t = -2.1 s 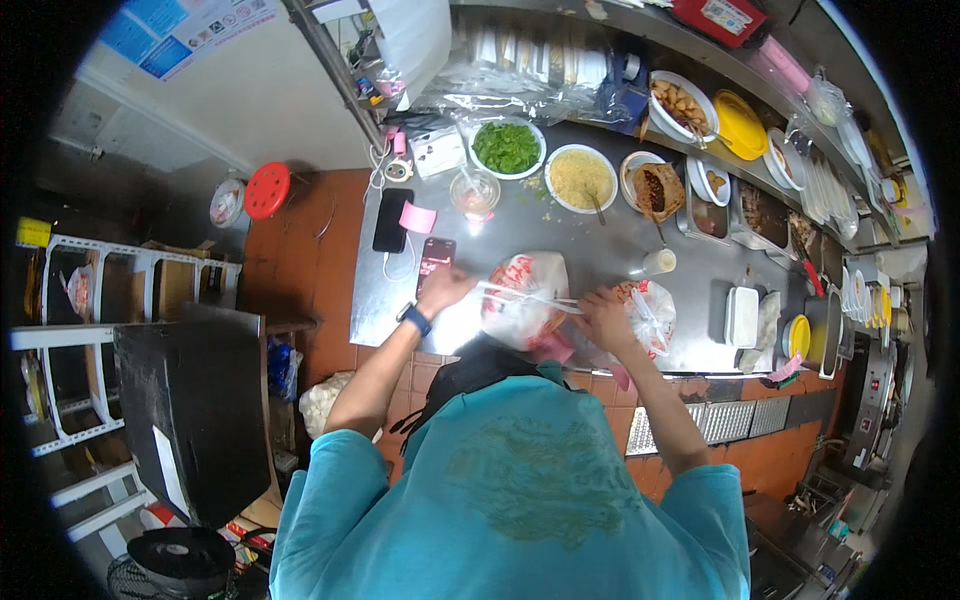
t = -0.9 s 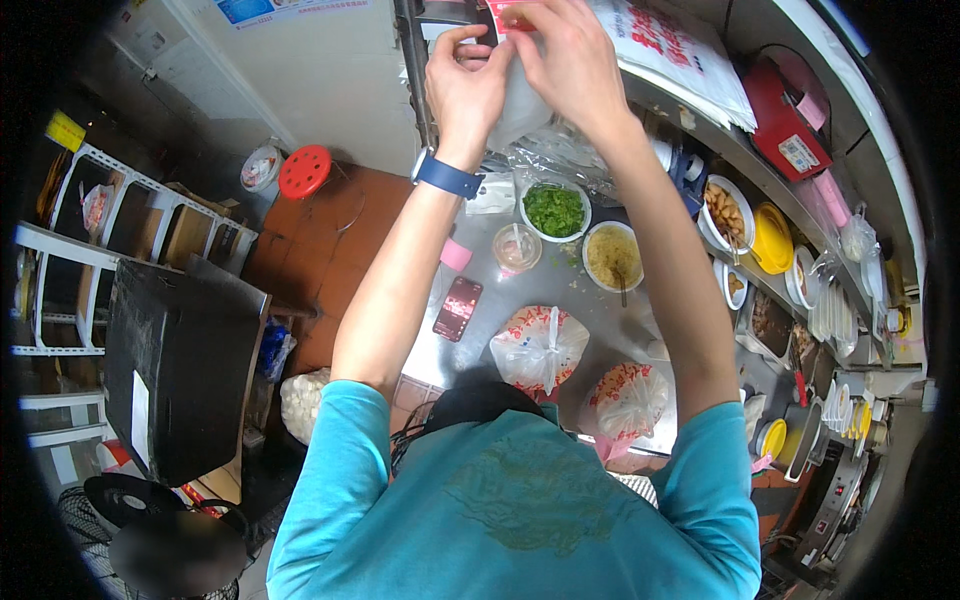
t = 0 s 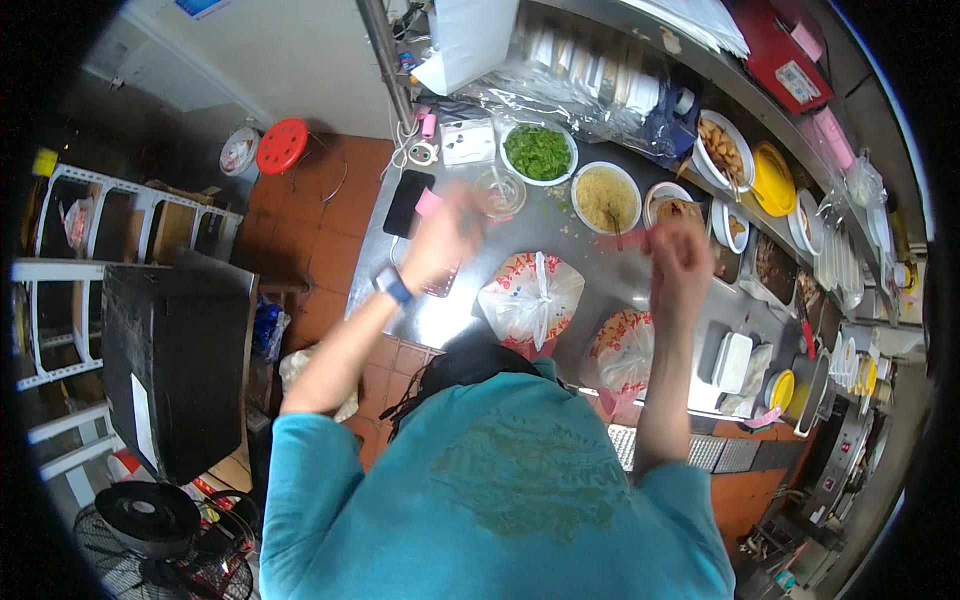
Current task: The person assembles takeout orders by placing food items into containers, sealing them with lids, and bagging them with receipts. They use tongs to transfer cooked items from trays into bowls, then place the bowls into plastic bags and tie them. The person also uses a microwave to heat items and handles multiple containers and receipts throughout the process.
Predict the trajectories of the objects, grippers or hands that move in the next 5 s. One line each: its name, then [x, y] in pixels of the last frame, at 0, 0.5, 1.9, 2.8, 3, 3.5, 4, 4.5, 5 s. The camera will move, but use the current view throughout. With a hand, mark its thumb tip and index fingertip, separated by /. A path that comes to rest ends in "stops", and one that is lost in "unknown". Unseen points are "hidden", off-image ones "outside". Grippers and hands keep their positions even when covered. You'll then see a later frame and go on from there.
red sealing sticker: [624, 240] [559, 288] hidden hidden hidden hidden hidden hidden hidden
red sealing sticker: hidden hidden hidden hidden hidden [626, 383] [648, 376] [672, 367] [646, 355]
left hand: [480, 219]/[481, 187] [554, 270]/[549, 264] outside [636, 341]/[623, 330] [645, 331]/[630, 332] [637, 315]/[616, 320] [632, 312]/[616, 302] [633, 339]/[633, 321] [635, 315]/[630, 314]
right hand: [646, 230]/[656, 217] [546, 297]/[552, 296] outside [628, 398]/[634, 375] [623, 395]/[633, 373] [618, 388]/[629, 365] [634, 420]/[637, 400] [661, 373]/[659, 363] [646, 357]/[659, 334]

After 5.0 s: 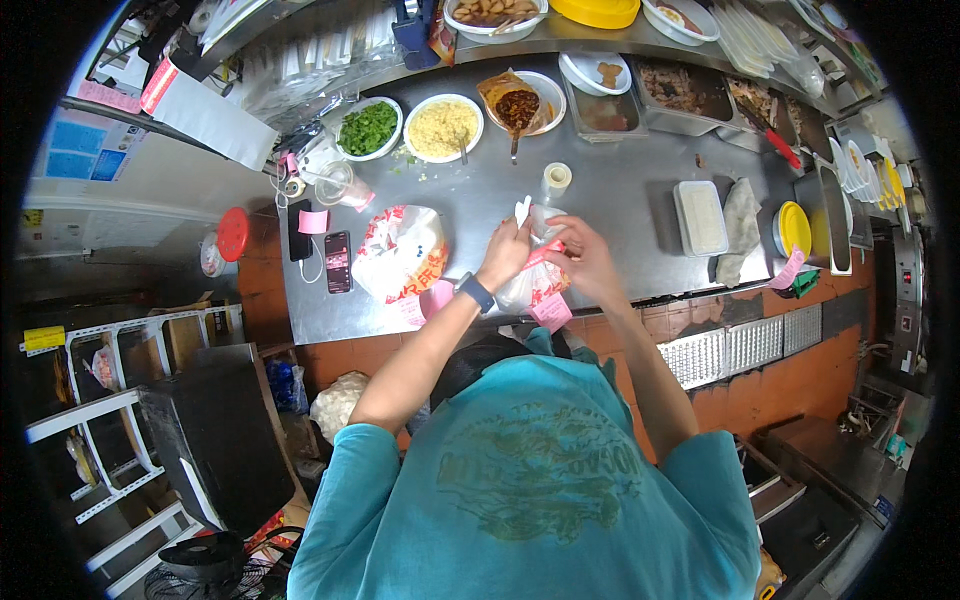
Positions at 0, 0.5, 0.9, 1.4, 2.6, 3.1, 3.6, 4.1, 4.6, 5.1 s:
white takeout bag with red print: [401, 253] [401, 253] [401, 253] [401, 253] [196, 352] [127, 454] [128, 449] [128, 432] [119, 435] [119, 435]
white takeout bag with red print: [533, 270] [523, 274] [535, 266] [529, 267] [195, 329] [142, 352] [159, 351] [145, 352] stops
red sealing sticker: [545, 253] [539, 235] [532, 240] [525, 241] hidden hidden hidden hidden hidden hidden
left hand: [526, 219]/[528, 221] [532, 241]/[534, 229] [527, 237]/[534, 231] [519, 245]/[516, 227] [196, 360]/[195, 349] [118, 450]/[118, 446] [118, 459]/[122, 464] [125, 441]/[127, 437] [165, 422]/[164, 421] [268, 407]/[268, 403]
right hand: [547, 256]/[548, 224] [539, 236]/[539, 217] [551, 233]/[546, 226] [542, 256]/[536, 242] [255, 268]/[253, 263] [147, 322]/[147, 318] [159, 343]/[160, 338] [192, 327]/[196, 326] [239, 340]/[235, 335] [325, 386]/[319, 382]

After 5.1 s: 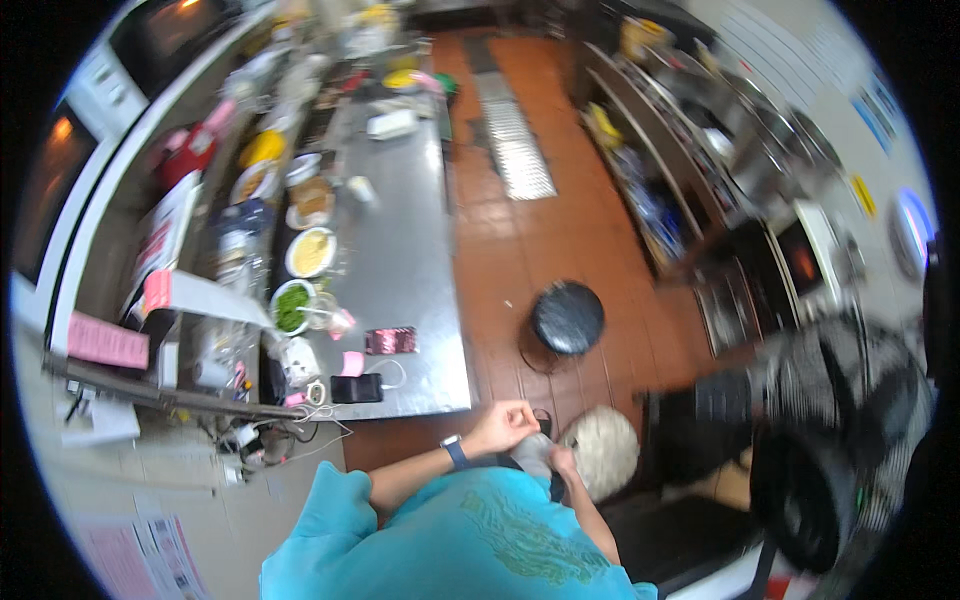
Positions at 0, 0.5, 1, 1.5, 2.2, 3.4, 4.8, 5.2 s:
long pink order receipt: hidden [174, 139] [174, 139] [170, 138] [358, 161] [332, 186] [342, 168] [351, 149]
left hand: [535, 426]/[530, 426] [446, 335]/[441, 343] [216, 179]/[214, 179] [172, 151]/[164, 155] [334, 179]/[323, 183] [315, 210]/[295, 219] [330, 187]/[316, 191] [389, 152]/[374, 156]
right hand: [550, 449]/[546, 458] [572, 372]/[579, 376] [502, 231]/[518, 237] [439, 157]/[446, 163] [398, 172]/[408, 178] [255, 216]/[260, 217] [319, 191]/[327, 196] [310, 167]/[317, 176]

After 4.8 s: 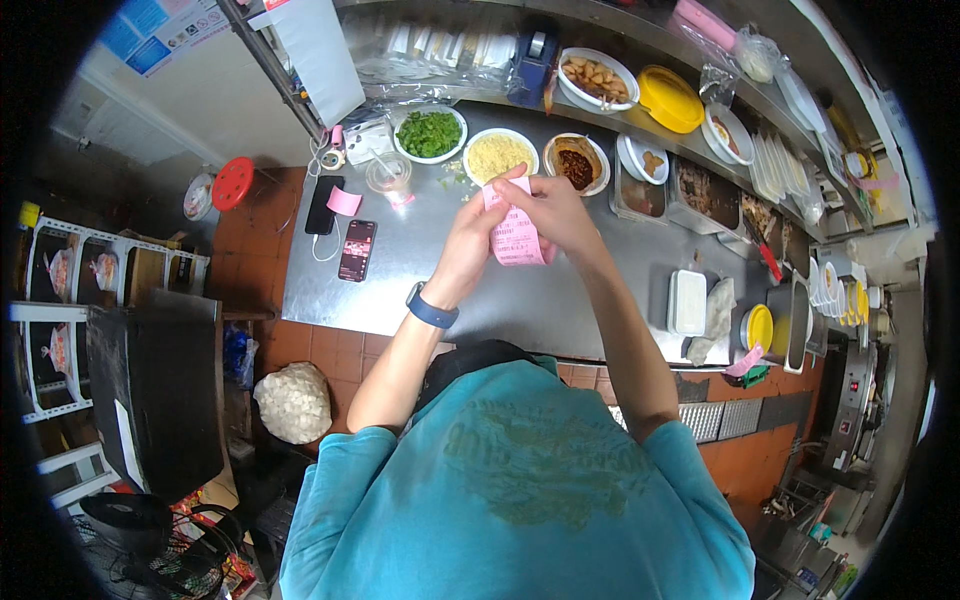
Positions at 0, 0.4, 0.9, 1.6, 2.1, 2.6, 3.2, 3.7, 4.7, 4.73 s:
long pink order receipt: [514, 228] [567, 248] [655, 264] [711, 265] [788, 66] [782, 52] stops
gray cleaning cloth: [715, 316] [715, 316] [715, 316] [715, 316] [715, 316] [715, 316] [717, 304] [710, 321] [735, 334] [734, 330]
white bowl of tofu and potatoes: hidden hidden hidden hidden hidden [830, 326] [788, 319] [823, 329] [772, 310] [776, 310]
left hand: [506, 202]/[518, 177] [565, 310]/[579, 281] [627, 321]/[640, 306] [668, 295]/[679, 318] [643, 316]/[645, 333] [651, 323]/[639, 346] [695, 339]/[701, 316] [693, 307]/[690, 298] [728, 289]/[715, 284] [733, 287]/[719, 279]
right hand: [501, 183]/[511, 194] [565, 169]/[553, 179] [653, 196]/[634, 199] [704, 200]/[690, 204] [780, 10]/[764, 16] [808, 322]/[800, 322] [791, 328]/[791, 328] [823, 341]/[824, 333] [767, 318]/[768, 303] [770, 316]/[772, 302]

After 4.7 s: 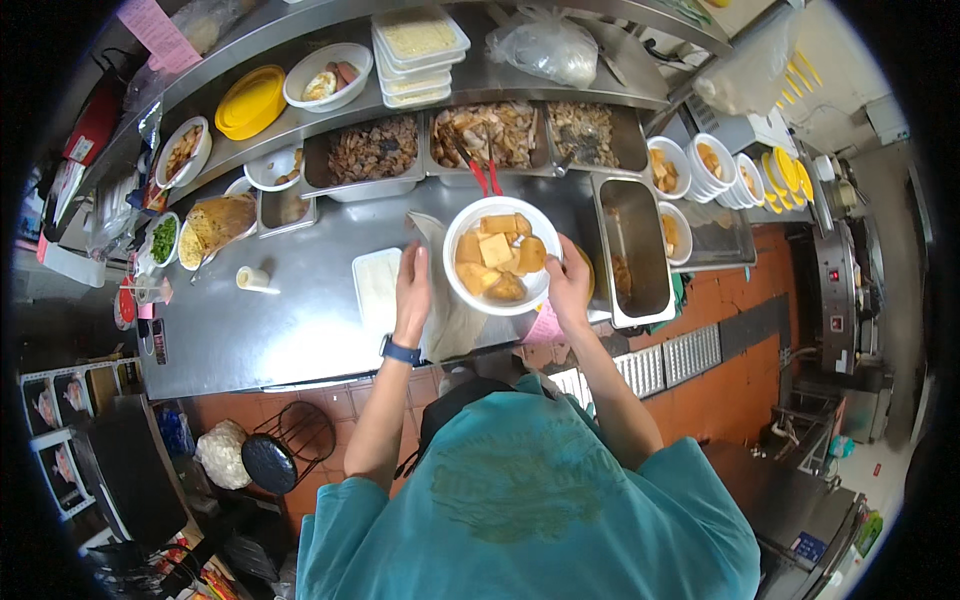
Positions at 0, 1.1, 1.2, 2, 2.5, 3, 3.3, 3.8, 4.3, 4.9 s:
white bowl of tofu and potatoes: [502, 255] [419, 257] [421, 249] [446, 234] [424, 235] [424, 226] [417, 229] [376, 245] [338, 248] [361, 230]
metal tongs with red handle: [480, 162] [477, 141] [478, 141] [492, 234] [500, 156] [531, 177] [491, 245] [414, 229] [369, 153] [408, 178]
left hand: [419, 250]/[424, 242] [396, 260]/[401, 248] [400, 249]/[405, 238] [410, 219]/[425, 218] [389, 226]/[406, 224] [391, 218]/[408, 216] [385, 220]/[402, 218] [341, 247]/[361, 238] [313, 256]/[332, 246] [337, 233]/[355, 226]
right hand: [541, 258]/[541, 235] [479, 146]/[487, 170] [480, 148]/[485, 167] [536, 275]/[547, 277] [524, 169]/[546, 169] [573, 212]/[578, 223] [549, 281]/[556, 273] [473, 259]/[486, 248] [377, 161]/[403, 161] [452, 198]/[460, 213]

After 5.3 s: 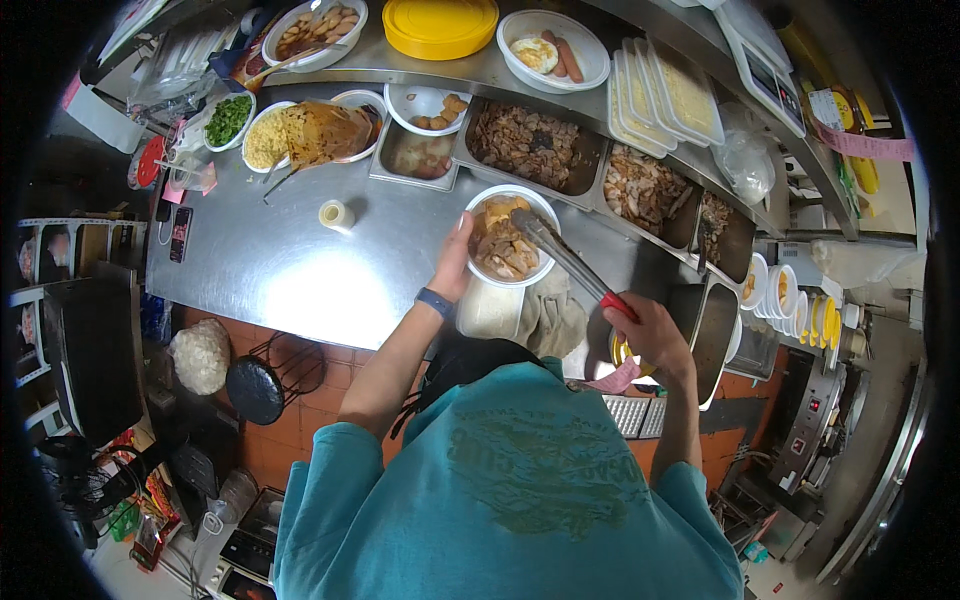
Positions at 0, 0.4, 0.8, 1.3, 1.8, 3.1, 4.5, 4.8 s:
white bowl of tofu and potatoes: [511, 235] [513, 237] [514, 258] [562, 314] [631, 307] [619, 296] [398, 270] [399, 258]
metal tongs with red handle: [574, 265] [573, 278] [733, 284] [717, 220] [736, 261] [684, 342] [520, 272] [563, 183]
left hand: [462, 210]/[486, 211] [465, 214]/[488, 215] [472, 236]/[496, 236] [530, 299]/[541, 290] [605, 285]/[614, 283] [587, 281]/[595, 271] [343, 260]/[377, 250] [346, 243]/[378, 236]
right hand: [601, 310]/[607, 316] [608, 320]/[614, 314] [738, 316]/[741, 314] [719, 233]/[721, 240] [739, 271]/[735, 283] [700, 377]/[688, 384] [537, 316]/[519, 320] [579, 244]/[584, 236]

